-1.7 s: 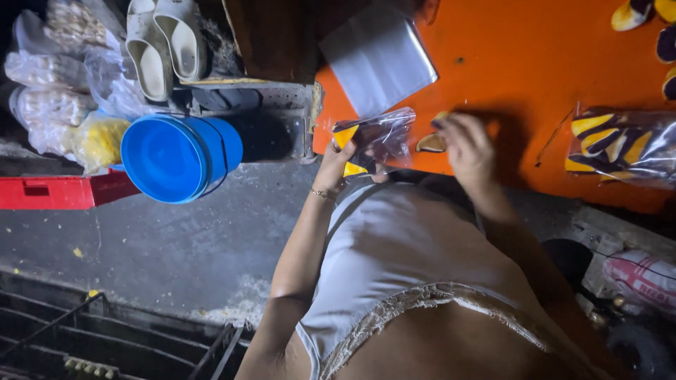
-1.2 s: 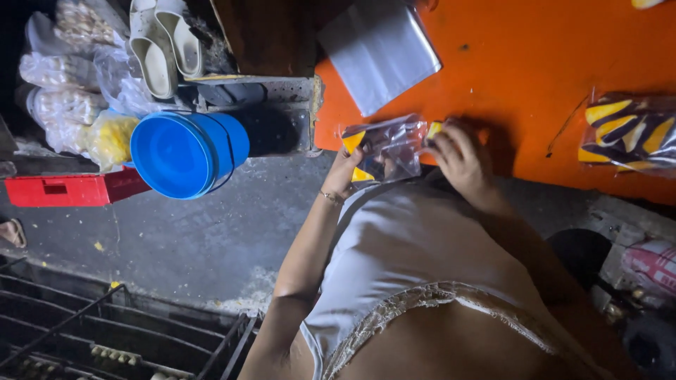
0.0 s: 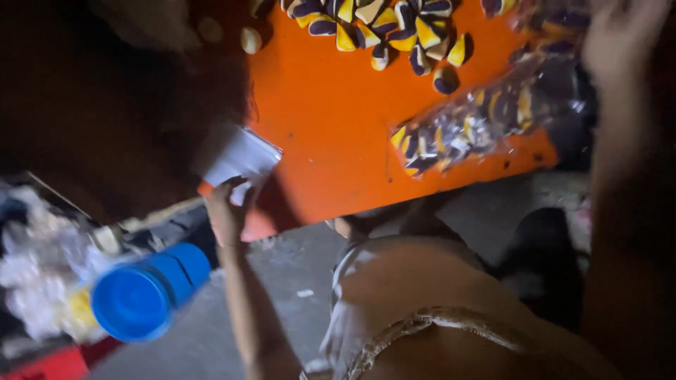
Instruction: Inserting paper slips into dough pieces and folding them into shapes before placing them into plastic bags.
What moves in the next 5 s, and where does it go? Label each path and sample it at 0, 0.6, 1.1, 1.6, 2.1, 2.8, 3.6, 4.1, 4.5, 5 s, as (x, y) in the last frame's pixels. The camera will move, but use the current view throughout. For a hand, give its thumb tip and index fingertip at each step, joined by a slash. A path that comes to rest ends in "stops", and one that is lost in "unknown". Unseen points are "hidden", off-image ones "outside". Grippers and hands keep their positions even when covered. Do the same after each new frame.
clear plastic bag: hidden hidden hidden (310, 164) (351, 170) (342, 183) (273, 214) (303, 182) (320, 194) (345, 211)
yellow and purple dough piece: hidden hidden hidden hidden hidden hidden (300, 88) (285, 96) (308, 154) (340, 234)
left hand: (253, 182)/(250, 176) (291, 180)/(285, 188) (267, 220)/(265, 224) (287, 171)/(285, 176) (328, 178)/(328, 172) (320, 182)/(328, 176) (244, 225)/(257, 209) (275, 184)/(286, 169) (332, 180)/(335, 170) (336, 210)/(338, 212)
right hand: (613, 10)/outside (441, 62)/outside (336, 86)/(329, 27) (312, 185)/(327, 134) (369, 130)/(367, 122) outside (305, 96)/(294, 79) (292, 99)/(278, 84) (335, 174)/(334, 175) (349, 237)/(337, 222)

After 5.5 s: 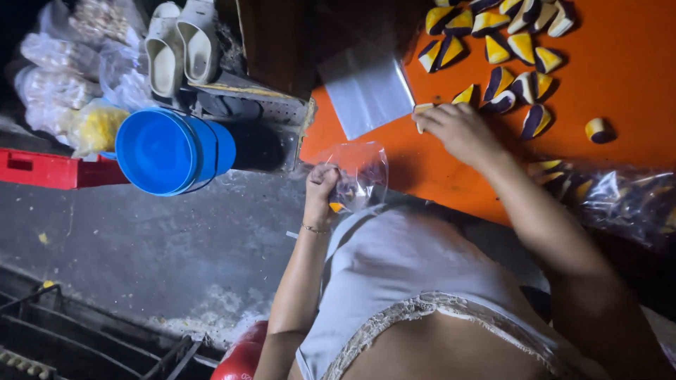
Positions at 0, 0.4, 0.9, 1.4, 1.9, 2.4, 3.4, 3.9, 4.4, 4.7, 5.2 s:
clear plastic bag: (357, 177) (359, 158) (413, 174) (392, 192) (387, 164) (443, 165) (652, 153) stops
clear plastic bag: hidden hidden hidden hidden hidden hidden (360, 98) (455, 161) (431, 168) (435, 167) (418, 209)
yellow and purple dough piece: (464, 97) (425, 115) (398, 158) (365, 190) (357, 155) (430, 147) hidden hidden hidden hidden hidden
yellow and purple dough piece: (337, 207) (339, 174) (406, 194) (388, 222) (368, 191) (438, 186) hidden hidden hidden hidden hidden
purple and white dough piece: (500, 102) (500, 102) (500, 102) (472, 134) (462, 130) hidden hidden hidden hidden hidden hidden
yellow and purple dough piece: (536, 121) (536, 121) (536, 121) (536, 121) (497, 136) (456, 151) hidden hidden hidden hidden hidden
yellow and purple dough piece: (497, 82) (497, 82) (497, 82) (497, 82) (497, 82) (497, 82) (497, 82) (497, 82) (497, 82) (497, 82) (471, 95)
left hand: (336, 170)/(335, 169) (338, 139)/(338, 139) (423, 164)/(415, 155) (389, 189)/(380, 179) (378, 160)/(374, 150) (453, 150)/(446, 138) (344, 103)/(344, 103) (428, 162)/(430, 157) (383, 179)/(387, 147) (414, 187)/(414, 187) (394, 176)/(407, 169)
right hand: (434, 127)/(427, 117) (418, 115)/(425, 109) (443, 159)/(434, 137) (485, 132)/(499, 123) (470, 140)/(472, 118) (466, 162)/(482, 140) outside (475, 158)/(492, 145) (441, 140)/(442, 139) (444, 134)/(445, 131) (466, 101)/(491, 80)

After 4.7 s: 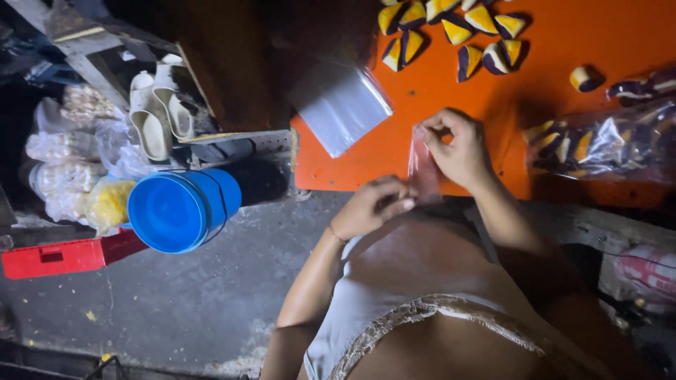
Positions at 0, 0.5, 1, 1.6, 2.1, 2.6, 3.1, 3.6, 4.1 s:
clear plastic bag: (423, 169) (419, 210) (438, 164) (399, 172) (353, 157) (396, 175) (394, 155) (402, 155) (462, 161)
yellow and purple dough piece: (468, 62) (443, 84) (471, 59) (380, 189) (337, 178) (388, 201) (388, 178) (379, 182) (440, 191)
yellow and purple dough piece: (512, 51) (512, 51) (512, 51) (512, 51) (512, 51) (503, 44) (420, 131) (399, 145) hidden
left hand: (406, 193)/(407, 194) (387, 185)/(397, 175) (404, 159)/(409, 139) (388, 141)/(393, 144) (330, 155)/(328, 153) (378, 170)/(379, 172) (385, 149)/(382, 151) (384, 139)/(391, 135) (477, 152)/(469, 135)
right hand: (422, 134)/(422, 132) (439, 90)/(457, 65) (476, 75)/(474, 52) (388, 197)/(386, 179) (412, 64)/(386, 41) (495, 57)/(509, 37) (430, 139)/(427, 124) (409, 147)/(402, 139) (457, 155)/(462, 150)

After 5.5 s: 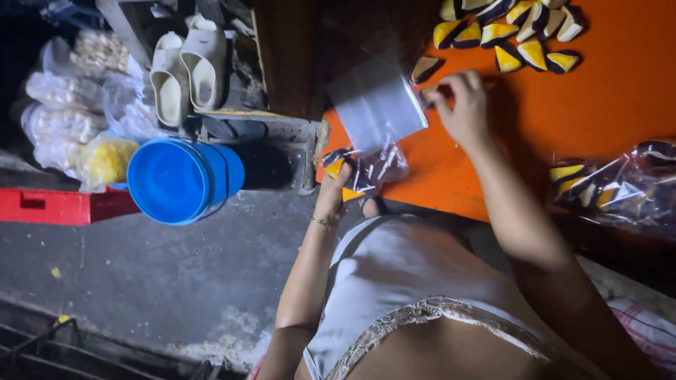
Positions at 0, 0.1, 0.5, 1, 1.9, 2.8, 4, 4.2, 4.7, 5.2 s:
clear plastic bag: (368, 169) (363, 167) (360, 171) (378, 151) outside hidden hidden hidden hidden hidden
clear plastic bag: hidden hidden hidden hidden hidden (422, 118) (440, 165) (435, 167) (427, 153) (446, 151)
yellow and purple dough piece: (352, 194) (348, 193) (345, 195) (365, 173) hidden hidden hidden hidden hidden hidden
beige and purple dough piece: (426, 70) (426, 70) (451, 56) (441, 95) hidden hidden hidden hidden hidden hidden
yellow and purple dough piece: (430, 95) (423, 92) (432, 101) (434, 110) hidden hidden hidden hidden hidden hidden
yellow and purple dough piece: hidden hidden hidden hidden hidden hidden (466, 52) (482, 90) stops
yellow and purple dough piece: hidden hidden hidden hidden hidden hidden hidden outside (517, 22) (435, 158)
left hand: (347, 165)/(352, 156) (347, 164)/(350, 153) (342, 168)/(346, 154) (369, 142)/(367, 139) (545, 140)/(520, 100) (389, 128)/(391, 123) (399, 155)/(416, 155) (393, 156)/(408, 149) (394, 130)/(415, 123) (454, 125)/(445, 112)
right hand: (440, 92)/(445, 81) (439, 79)/(434, 73) (439, 66)/(446, 46) (432, 109)/(445, 94) outside (446, 116)/(467, 106) (477, 57)/(473, 36) (555, 5)/outside (512, 42)/(520, 17) (452, 171)/(454, 155)

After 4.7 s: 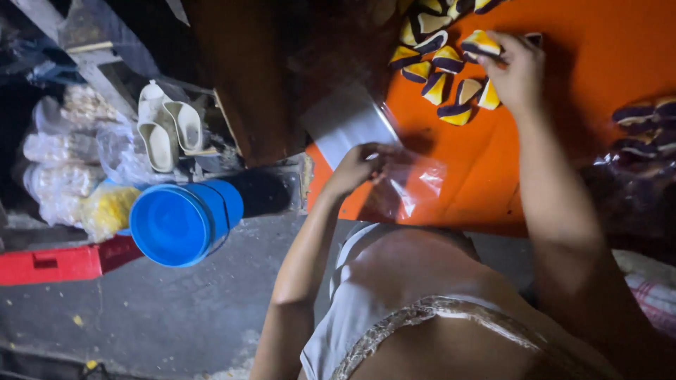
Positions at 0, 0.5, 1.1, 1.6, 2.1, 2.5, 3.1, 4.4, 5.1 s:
clear plastic bag: (412, 182) (426, 181) (400, 185) (392, 171) (390, 174) (366, 175) (385, 180) (444, 150) (637, 121)
yellow and purple dough piece: (455, 114) (455, 114) (465, 113) (460, 84) (375, 159) (334, 168) (353, 185) (403, 144) hidden
yellow and purple dough piece: (482, 44) (419, 190) (386, 209) (379, 200) (387, 195) (351, 197) (379, 210) (440, 181) hidden
yellow and purple dough piece: (448, 59) (448, 59) (448, 59) (448, 59) (448, 59) (448, 59) (449, 51) (437, 152) hidden
left hand: (377, 164)/(397, 154) (434, 154)/(424, 138) (382, 173)/(379, 179) (372, 167)/(372, 171) (391, 166)/(391, 159) (348, 168)/(346, 165) (369, 185)/(369, 178) (426, 143)/(428, 128) (380, 151)/(385, 144)
right hand: (480, 63)/(484, 40) (437, 201)/(437, 186) (439, 141)/(454, 118) (464, 92)/(469, 74) (393, 158)/(386, 147) (452, 111)/(435, 98) (444, 63)/(451, 45) (461, 158)/(473, 147) (530, 176)/(556, 129)

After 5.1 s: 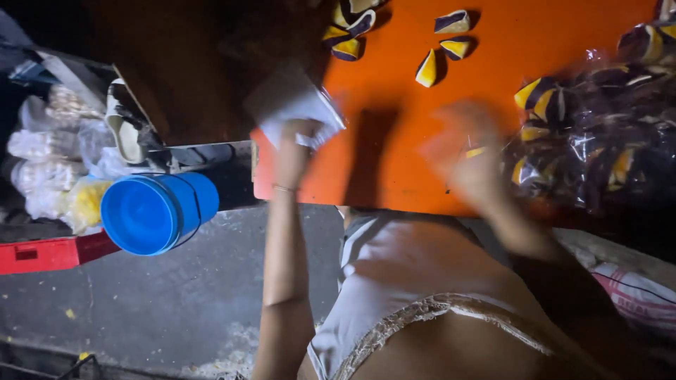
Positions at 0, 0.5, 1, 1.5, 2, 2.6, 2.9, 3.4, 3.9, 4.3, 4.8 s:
clear plastic bag: (301, 111) (343, 171) (308, 153) (332, 159) (362, 147) (359, 159) (321, 142) (312, 153) (333, 165) (339, 156) (327, 154)
beige and purple dough piece: (452, 22) (452, 22) (452, 22) (452, 22) (452, 22) (452, 22) (452, 22) (445, 19) (412, 89) hidden hidden
yellow and purple dough piece: (427, 70) (427, 70) (427, 70) (427, 70) (427, 70) (427, 70) (423, 59) (393, 99) (393, 99) (396, 78) (327, 142)
yellow and purple dough piece: hidden hidden hidden (354, 5) (353, 109) (347, 181) (302, 162) (291, 170) (317, 185) (326, 176) (322, 172)
left hand: (308, 133)/(313, 126) (335, 161)/(334, 155) (275, 166)/(288, 161) (302, 157)/(315, 152) (345, 128)/(359, 117) (359, 155)/(365, 158) (307, 135)/(305, 140) (296, 147)/(295, 150) (314, 160)/(316, 162) (319, 151)/(322, 153) (328, 149)/(331, 143)
right hand: (438, 152)/(454, 103) (343, 160)/(348, 152) (352, 40)/(336, 23) (365, 9)/outside (362, 107)/(358, 94) (355, 180)/(355, 169) (410, 72)/(428, 56) (444, 33)/(455, 6) (404, 100)/(419, 74) (394, 88)/(388, 74) (323, 138)/(312, 127)

